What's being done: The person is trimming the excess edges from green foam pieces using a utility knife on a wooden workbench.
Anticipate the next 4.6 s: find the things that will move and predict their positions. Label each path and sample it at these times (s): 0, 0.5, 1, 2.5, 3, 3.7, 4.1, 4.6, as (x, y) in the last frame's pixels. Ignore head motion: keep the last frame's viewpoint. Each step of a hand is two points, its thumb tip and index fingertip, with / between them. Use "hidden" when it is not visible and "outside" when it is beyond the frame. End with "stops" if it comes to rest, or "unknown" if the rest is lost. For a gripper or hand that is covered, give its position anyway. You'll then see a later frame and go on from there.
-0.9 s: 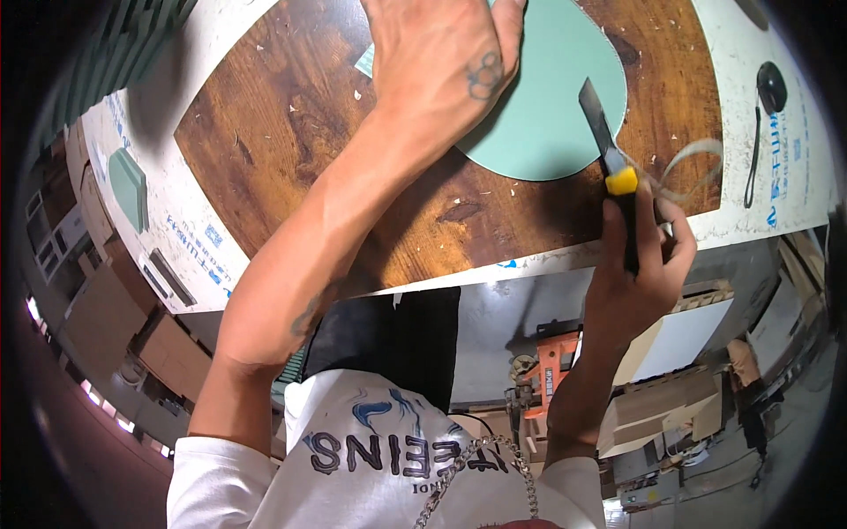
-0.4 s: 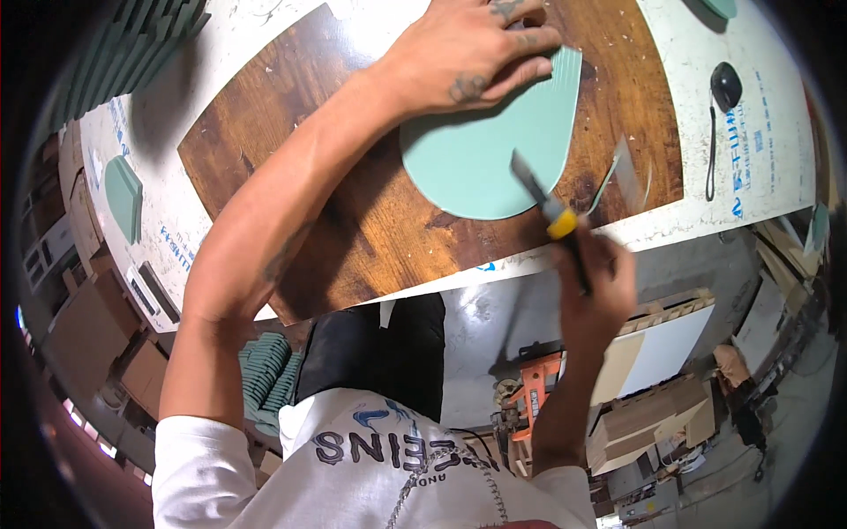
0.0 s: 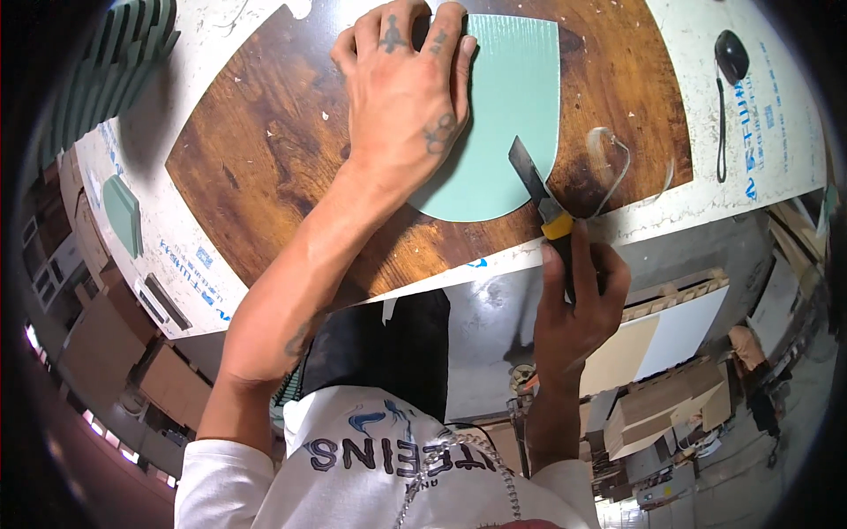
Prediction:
green D-shaped foam piece: (484, 116) (487, 116) (502, 126) (525, 116) (527, 133) (509, 112) (514, 109) (535, 100)
yellow and black utility knife: (555, 222) (578, 84) (641, 284) (530, 270) (622, 139) (586, 226) (586, 222) (627, 162)
left hand: (462, 46)/(458, 9) (472, 51)/(469, 11) (496, 69)/(519, 32) (559, 40)/outside (548, 49)/(578, 9) (535, 63)/(507, 8) (588, 70)/(597, 38) (561, 50)/(562, 18)
right hand: (542, 255)/(578, 222) (578, 116)/(603, 82) (594, 252)/(592, 250) (508, 297)/(544, 289) (602, 187)/(633, 167) (566, 251)/(608, 233) (574, 248)/(612, 226) (612, 204)/(647, 180)

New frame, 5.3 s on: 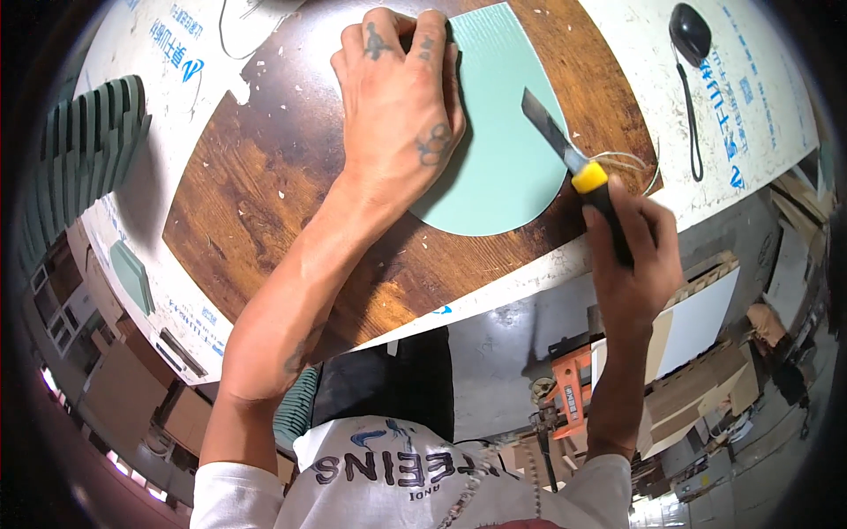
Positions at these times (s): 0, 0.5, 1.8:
yellow and black utility knife: (588, 176) outside outside
left hand: (445, 54)/(442, 26) (455, 69)/(454, 30) unknown
right hand: (587, 216)/(613, 177) (577, 9)/outside outside

